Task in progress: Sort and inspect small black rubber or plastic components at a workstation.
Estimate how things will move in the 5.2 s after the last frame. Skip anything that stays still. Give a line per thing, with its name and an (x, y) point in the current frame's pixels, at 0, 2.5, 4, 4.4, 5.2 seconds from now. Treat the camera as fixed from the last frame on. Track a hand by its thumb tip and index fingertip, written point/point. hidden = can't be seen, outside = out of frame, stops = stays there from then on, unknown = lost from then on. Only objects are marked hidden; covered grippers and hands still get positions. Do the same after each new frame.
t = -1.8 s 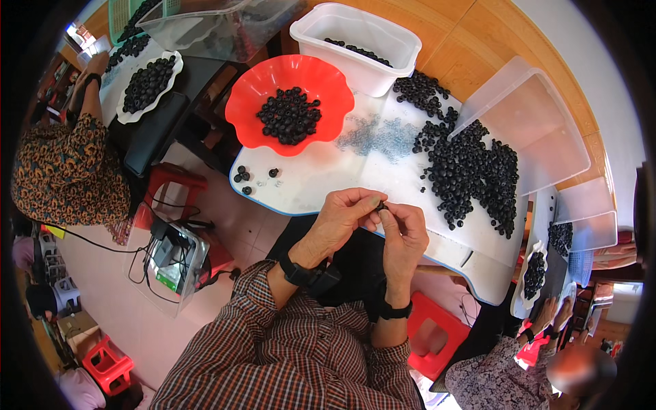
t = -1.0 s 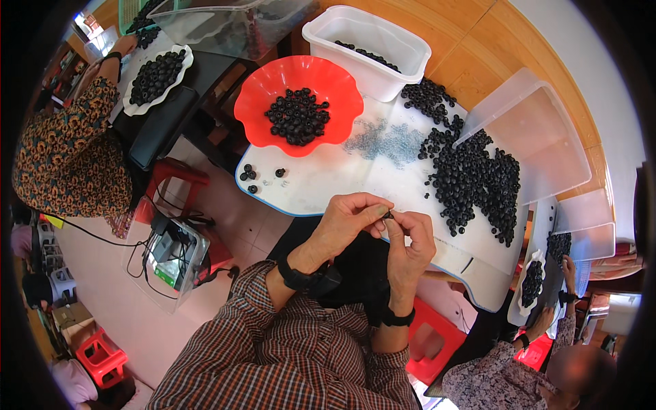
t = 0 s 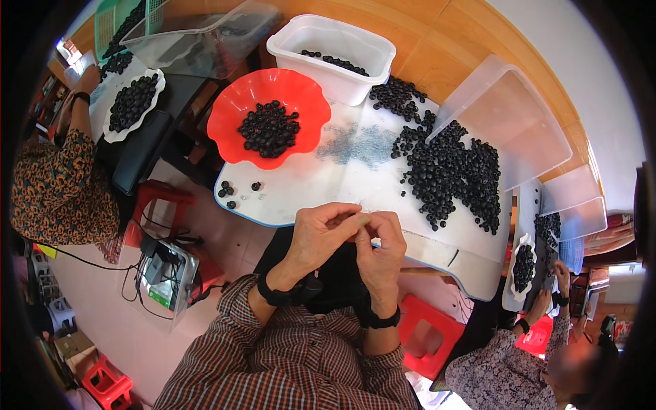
left hand: (359, 218)/(360, 208) (342, 220)/(346, 223) (354, 245)/(356, 245) (349, 255)/(351, 252) (339, 236)/(344, 234)

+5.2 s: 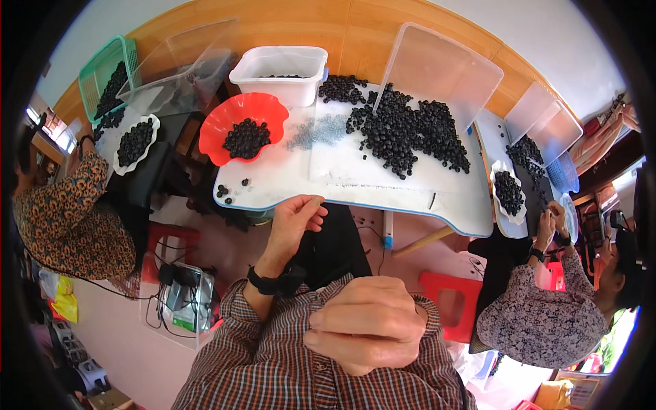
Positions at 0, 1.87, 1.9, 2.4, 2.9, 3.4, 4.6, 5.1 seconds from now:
left hand: (317, 200)/(323, 200) (340, 171)/(341, 172) (340, 170)/(340, 171) (341, 158)/(337, 153) (343, 161)/(338, 156) (356, 149)/(356, 145) (358, 163)/(359, 172) (356, 166)/(360, 177)
right hand: (320, 332)/(316, 333) (373, 166)/(369, 150) (375, 165)/(371, 151) (377, 169)/(374, 161) (373, 169)/(371, 161) (373, 169)/(371, 162) (369, 173)/(369, 163) (361, 178)/(362, 171)

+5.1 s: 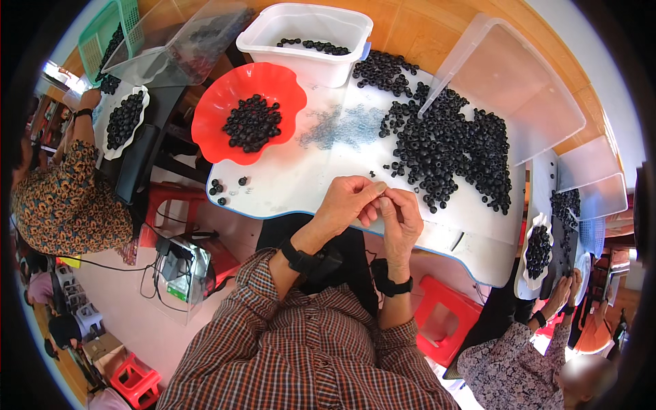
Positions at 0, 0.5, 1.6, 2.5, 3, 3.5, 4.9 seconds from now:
small black round component: hidden hidden (366, 178) (360, 193) stops
left hand: (381, 184)/(382, 196) (392, 164)/(395, 159) (356, 173)/(371, 175) (352, 187)/(363, 187) (348, 198)/(359, 197) (342, 187)/(354, 189) (344, 188)/(358, 185)
right hand: (383, 199)/(386, 191) (399, 196)/(399, 193) (394, 199)/(394, 196) (365, 200)/(369, 197) (358, 208)/(364, 207) (385, 192)/(387, 191) (364, 194)/(367, 188)

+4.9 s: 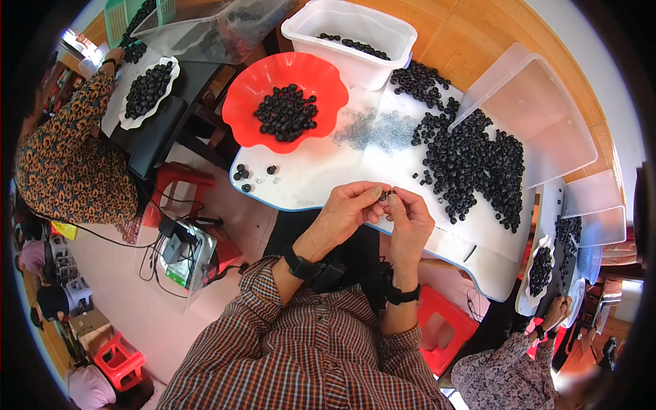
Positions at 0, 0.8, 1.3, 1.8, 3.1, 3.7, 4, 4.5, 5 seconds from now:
left hand: (375, 190)/(388, 188) (375, 187)/(387, 186) (376, 188)/(387, 187) (380, 195)/(384, 191) (321, 128)/(326, 125) (395, 161)/(392, 153) (395, 156)/(391, 151) (396, 169)/(397, 169) (383, 173)/(385, 172)
right hand: (393, 198)/(395, 192) (389, 201)/(392, 195) (388, 201)/(394, 197) (384, 204)/(387, 198) (404, 201)/(407, 198) (401, 200)/(405, 196) (401, 200)/(405, 196) (429, 194)/(432, 189) (423, 189)/(429, 184)

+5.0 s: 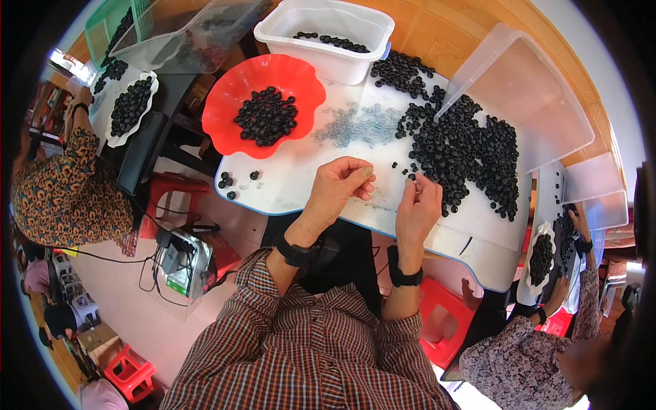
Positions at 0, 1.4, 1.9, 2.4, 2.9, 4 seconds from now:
small black round component: (412, 176) (372, 185) (368, 175) (368, 182) (364, 182) (365, 189)
left hand: (367, 169)/(370, 168) (367, 170)/(377, 177) (357, 167)/(371, 167) (361, 171)/(373, 173) (356, 170)/(370, 174) (358, 184)/(368, 177)
right hand: (412, 182)/(417, 177) (387, 186)/(388, 186) (391, 188)/(392, 187) (378, 189)/(382, 187) (378, 189)/(381, 185) (370, 192)/(373, 188)

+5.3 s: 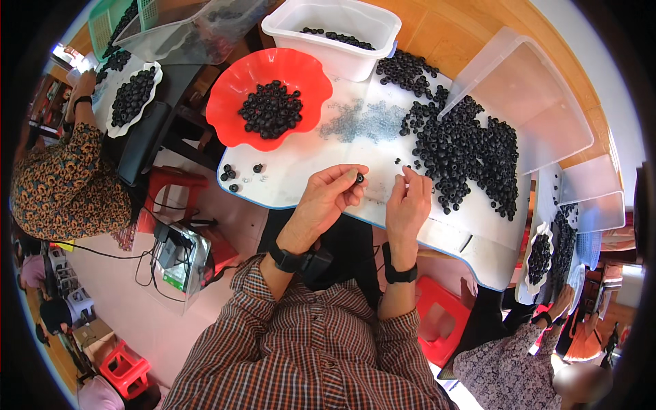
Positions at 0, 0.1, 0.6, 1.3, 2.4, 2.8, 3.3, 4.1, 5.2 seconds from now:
right hand: (401, 179)/(404, 171) (400, 171)/(404, 162) (391, 174)/(396, 168) (382, 183)/(382, 174) (374, 184)/(377, 178) (374, 185)/(379, 179) (368, 189)/(371, 182) (365, 189)/(367, 180) (373, 187)/(374, 183)

